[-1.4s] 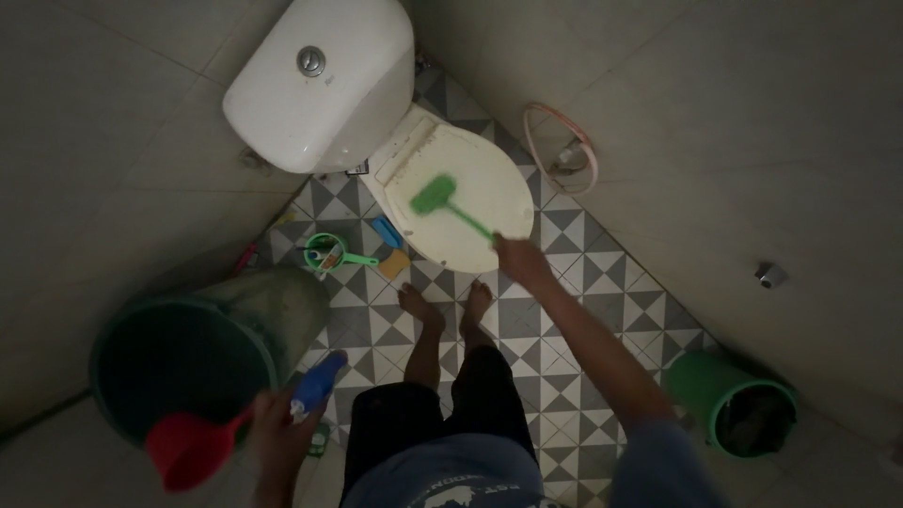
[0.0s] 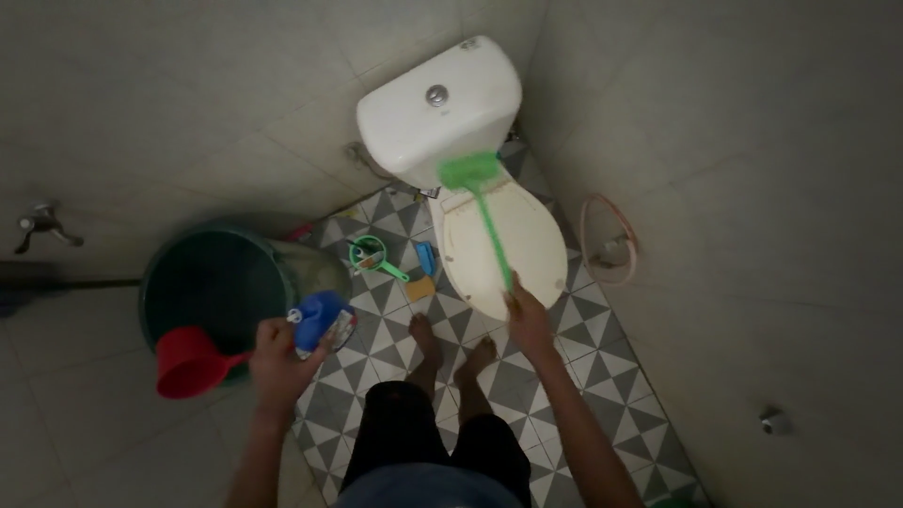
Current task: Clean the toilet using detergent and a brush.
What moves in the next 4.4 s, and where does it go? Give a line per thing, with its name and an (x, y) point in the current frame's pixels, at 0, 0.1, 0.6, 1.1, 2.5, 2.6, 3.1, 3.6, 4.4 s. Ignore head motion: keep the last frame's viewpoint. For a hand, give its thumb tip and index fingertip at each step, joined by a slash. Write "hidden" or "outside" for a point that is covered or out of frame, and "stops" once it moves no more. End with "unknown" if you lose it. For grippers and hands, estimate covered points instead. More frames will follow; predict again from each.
green toilet brush: (483, 209) (450, 174) (513, 131) (423, 153) (399, 126) (450, 93) (520, 122) (483, 147) (479, 159)
blue detergent bottle: (322, 322) (314, 317) (288, 319) (262, 308) (222, 317) (219, 320) (213, 320) (206, 321) (256, 335)
red water dipper: (193, 363) (195, 358) (186, 363) (172, 352) (135, 362) (133, 361) (142, 350) (138, 347) (191, 344)
left hand: (328, 338)/(303, 331) (323, 339)/(297, 332) (297, 339)/(264, 329) (273, 328)/(237, 316) (235, 335)/(194, 323) (235, 336)/(195, 327) (222, 337)/(186, 335) (223, 336)/(185, 334) (270, 346)/(238, 362)
right hand: (505, 296)/(512, 270) (492, 264)/(497, 235) (511, 214)/(511, 201) (488, 213)/(485, 202) (454, 186)/(445, 160) (470, 166)/(469, 146) (535, 194)/(541, 196) (530, 210)/(536, 193) (514, 241)/(514, 220)

